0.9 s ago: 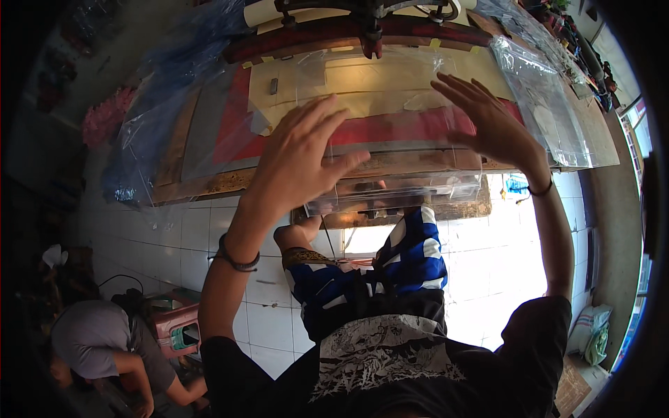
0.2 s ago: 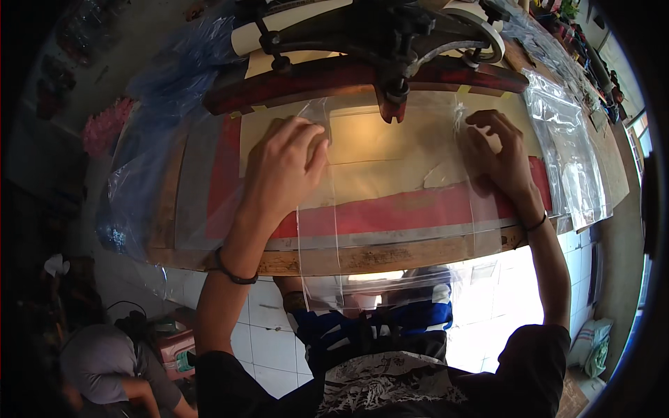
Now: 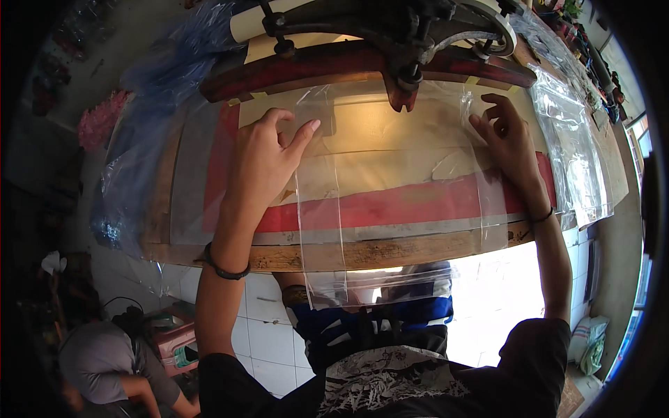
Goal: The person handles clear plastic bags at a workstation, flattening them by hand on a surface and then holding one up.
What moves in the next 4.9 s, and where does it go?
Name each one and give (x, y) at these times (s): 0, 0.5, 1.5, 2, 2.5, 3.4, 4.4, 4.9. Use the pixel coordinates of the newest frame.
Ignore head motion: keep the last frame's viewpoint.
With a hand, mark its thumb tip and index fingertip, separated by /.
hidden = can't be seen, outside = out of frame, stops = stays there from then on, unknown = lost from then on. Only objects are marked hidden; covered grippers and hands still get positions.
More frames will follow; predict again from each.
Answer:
clear plastic bag: (392, 190) (404, 196) (400, 197) (400, 205) (397, 206) (412, 212) (442, 261) (445, 262)
left hand: (309, 128)/(288, 123) (321, 123)/(318, 119) (323, 124)/(319, 121) (317, 117)/(313, 137) (309, 120)/(298, 143) (327, 152)/(318, 162) (447, 181)/(436, 174) (459, 213)/(448, 184)
right hand: (473, 121)/(485, 100) (481, 122)/(476, 129) (482, 127)/(472, 121) (482, 128)/(471, 120) (482, 131)/(467, 125) (494, 120)/(479, 124) (470, 192)/(451, 187) (464, 201)/(449, 193)

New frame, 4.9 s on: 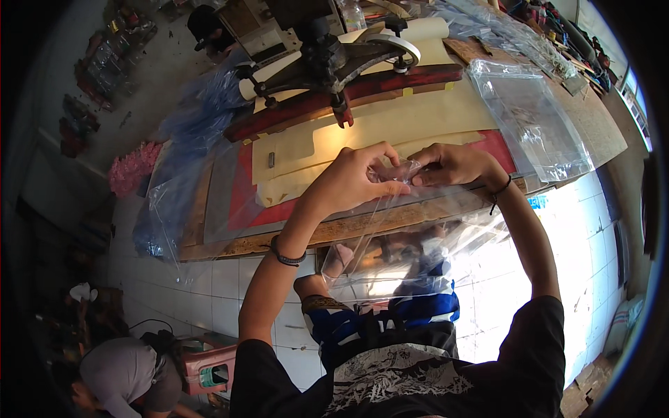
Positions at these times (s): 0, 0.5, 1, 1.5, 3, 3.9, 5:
clear plastic bag: (408, 235) (413, 248) (322, 300) (263, 326) (287, 327) (290, 322) (268, 311)
left hand: (404, 190)/(394, 172) (400, 205)/(379, 202) (285, 264)/(288, 259) (208, 298)/(222, 291) (257, 342)/(254, 327) (236, 339)/(237, 333) (213, 323)/(212, 317)
right hand: (417, 185)/(406, 183) (419, 196)/(415, 191) (311, 250)/(304, 241) (239, 291)/(221, 265) (286, 282)/(284, 269) (304, 254)/(305, 247) (297, 246)/(311, 237)

